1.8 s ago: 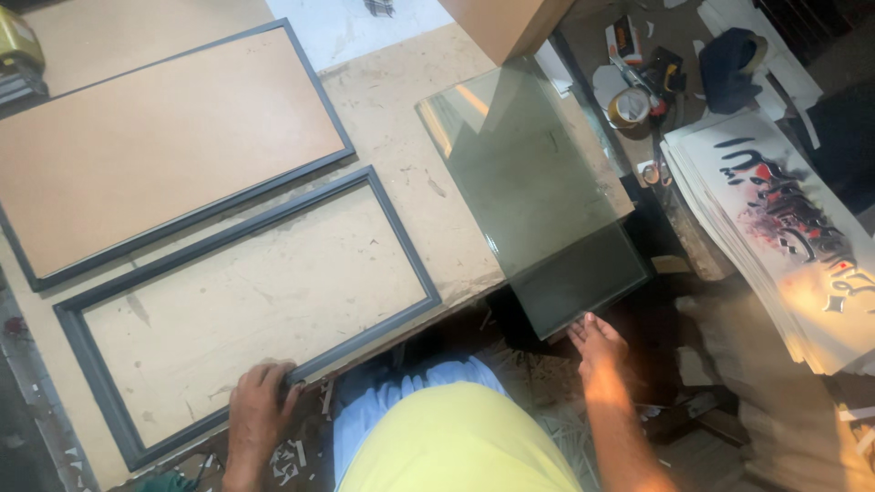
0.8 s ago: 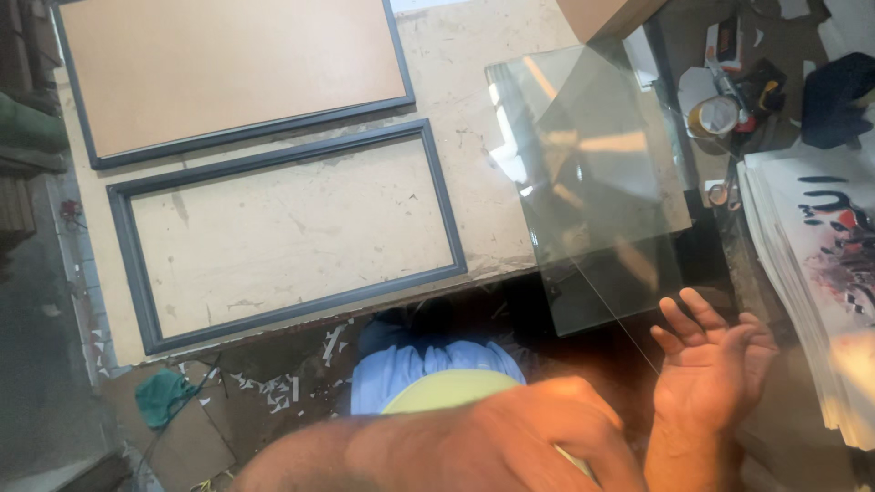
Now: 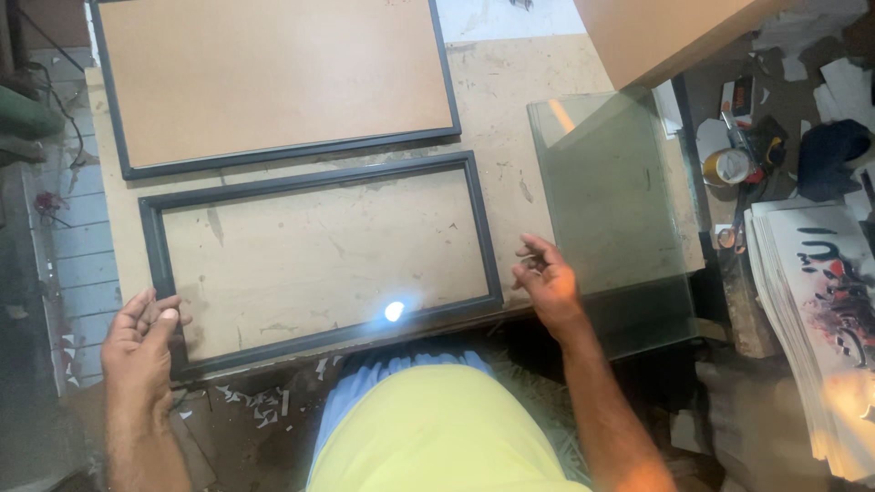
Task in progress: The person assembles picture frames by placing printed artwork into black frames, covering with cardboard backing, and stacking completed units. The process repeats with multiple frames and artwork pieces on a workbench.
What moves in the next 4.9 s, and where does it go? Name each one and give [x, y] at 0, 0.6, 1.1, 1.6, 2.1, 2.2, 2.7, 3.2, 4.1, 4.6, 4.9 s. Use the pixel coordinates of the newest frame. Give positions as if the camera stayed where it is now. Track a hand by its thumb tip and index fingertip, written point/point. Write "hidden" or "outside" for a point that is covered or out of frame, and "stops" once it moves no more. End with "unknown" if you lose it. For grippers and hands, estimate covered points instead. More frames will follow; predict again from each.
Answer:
clear glass pane: [342, 273] [331, 267] [335, 266] [338, 265] [338, 264] [339, 261] [338, 265] [318, 272] [304, 262] stops
calligraphy art print: [834, 314] [834, 314] [834, 314] [834, 314] [834, 314] [834, 314] [834, 314] [834, 314] outside outside [750, 323]
left hand: [171, 316]/[154, 293] [195, 318]/[165, 297] [199, 317]/[161, 295] [203, 317]/[164, 295] [177, 366]/[161, 345] [179, 367]/[162, 347] [213, 378]/[163, 343] [206, 391]/[164, 360] [408, 401]/[392, 390] [431, 380]/[417, 368] [478, 326]/[435, 267]
right hand: [513, 266]/[522, 235] [481, 259]/[487, 230] [479, 258]/[484, 225] [480, 258]/[484, 224] [488, 281]/[498, 263] [488, 281]/[498, 264] [479, 306]/[498, 271] [492, 308]/[504, 284] [836, 354]/outside outside [794, 374]/[788, 366]

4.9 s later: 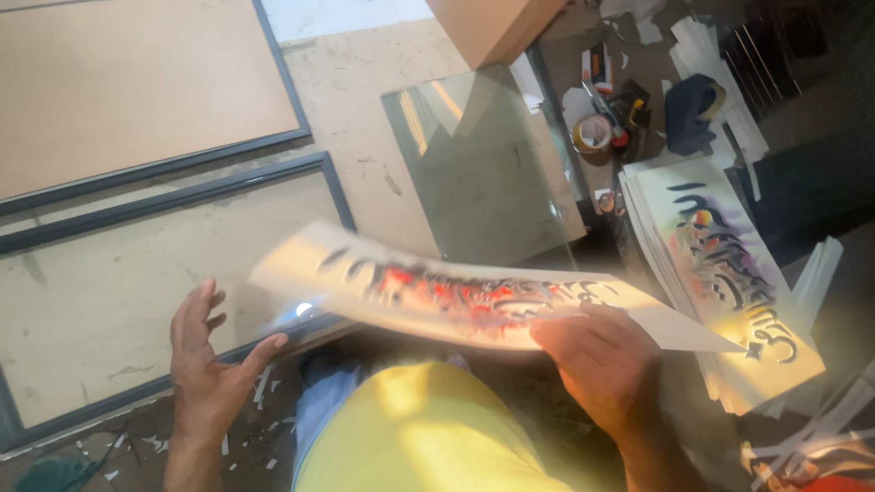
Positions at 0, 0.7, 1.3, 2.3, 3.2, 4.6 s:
black picture frame: [157, 294] [157, 294] [171, 302] [179, 297] [140, 288] [140, 288]
calligraphy art print: [472, 298] [102, 319] [111, 306] [138, 300] [124, 276] [124, 276]
left hand: [275, 339]/[208, 285] outside [18, 376]/outside [7, 443]/outside [342, 300]/[367, 282] [205, 279]/[184, 249]
right hand: [558, 337]/[543, 331] [317, 317]/[322, 272] [313, 319]/[317, 276] [349, 295]/[361, 275] [69, 411]/[78, 334] unknown

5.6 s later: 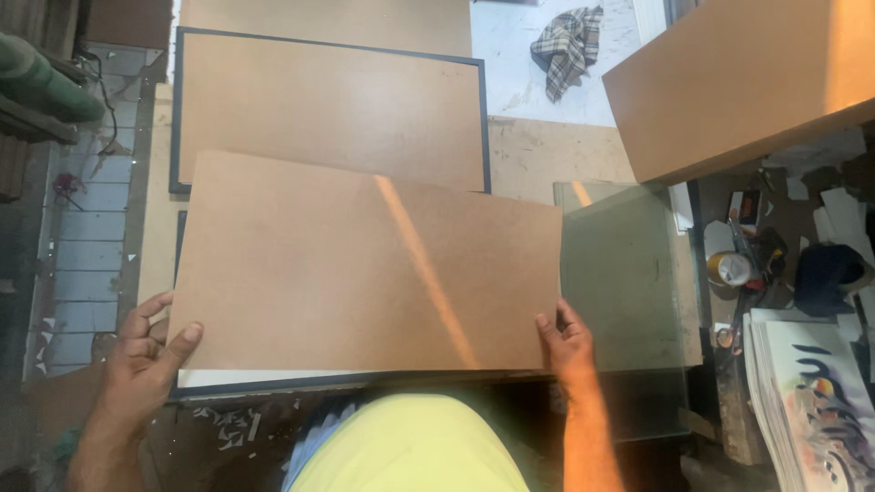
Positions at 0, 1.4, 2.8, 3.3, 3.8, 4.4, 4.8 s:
black picture frame: [353, 307] [329, 298] [326, 293] [321, 301] [319, 298] [317, 194] [310, 112]
brown cardboard backing: [366, 271] [331, 298] [329, 294] [322, 301] [319, 297] [318, 197] [312, 115]
left hand: [193, 333]/[183, 302] [207, 377]/[174, 338] [238, 267]/[186, 226] [181, 331]/[142, 320] [147, 382]/[133, 366] [132, 270]/[122, 244] [158, 173]/[145, 149]
right hand: [540, 317]/[544, 295] [471, 347]/[493, 319] [427, 260]/[460, 224] [463, 305]/[483, 284] [483, 341]/[495, 318] [487, 246]/[490, 223] [462, 162]/[466, 138]

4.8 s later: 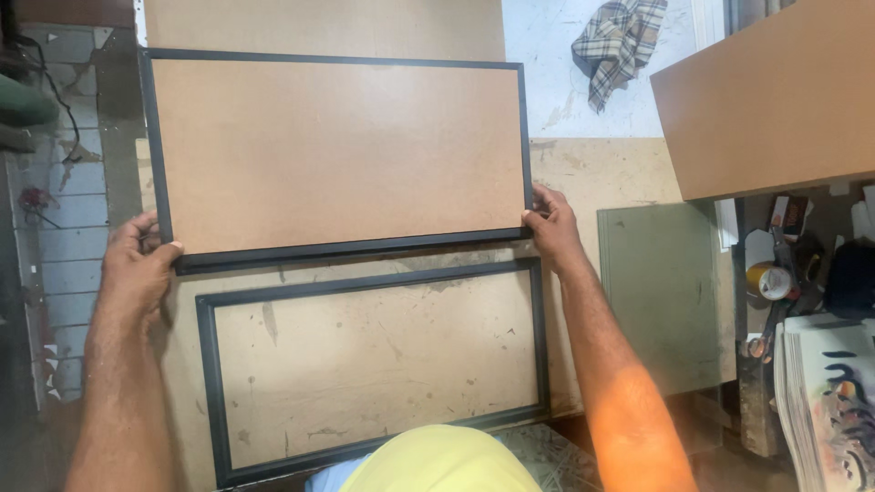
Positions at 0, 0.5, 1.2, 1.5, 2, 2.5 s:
clear glass pane: [660, 321] [660, 321] [660, 321] [660, 321] [638, 328] [714, 376]
left hand: [177, 246]/[158, 215] [213, 280]/[177, 235] [309, 327]/[272, 287] [446, 466]/[441, 435] [462, 472]/[460, 451] [473, 452]/[459, 421]
right hand: [524, 215]/[527, 185] [508, 248]/[541, 186] [563, 320]/[605, 288] [664, 457]/[705, 470] [667, 488]/[659, 484] outside

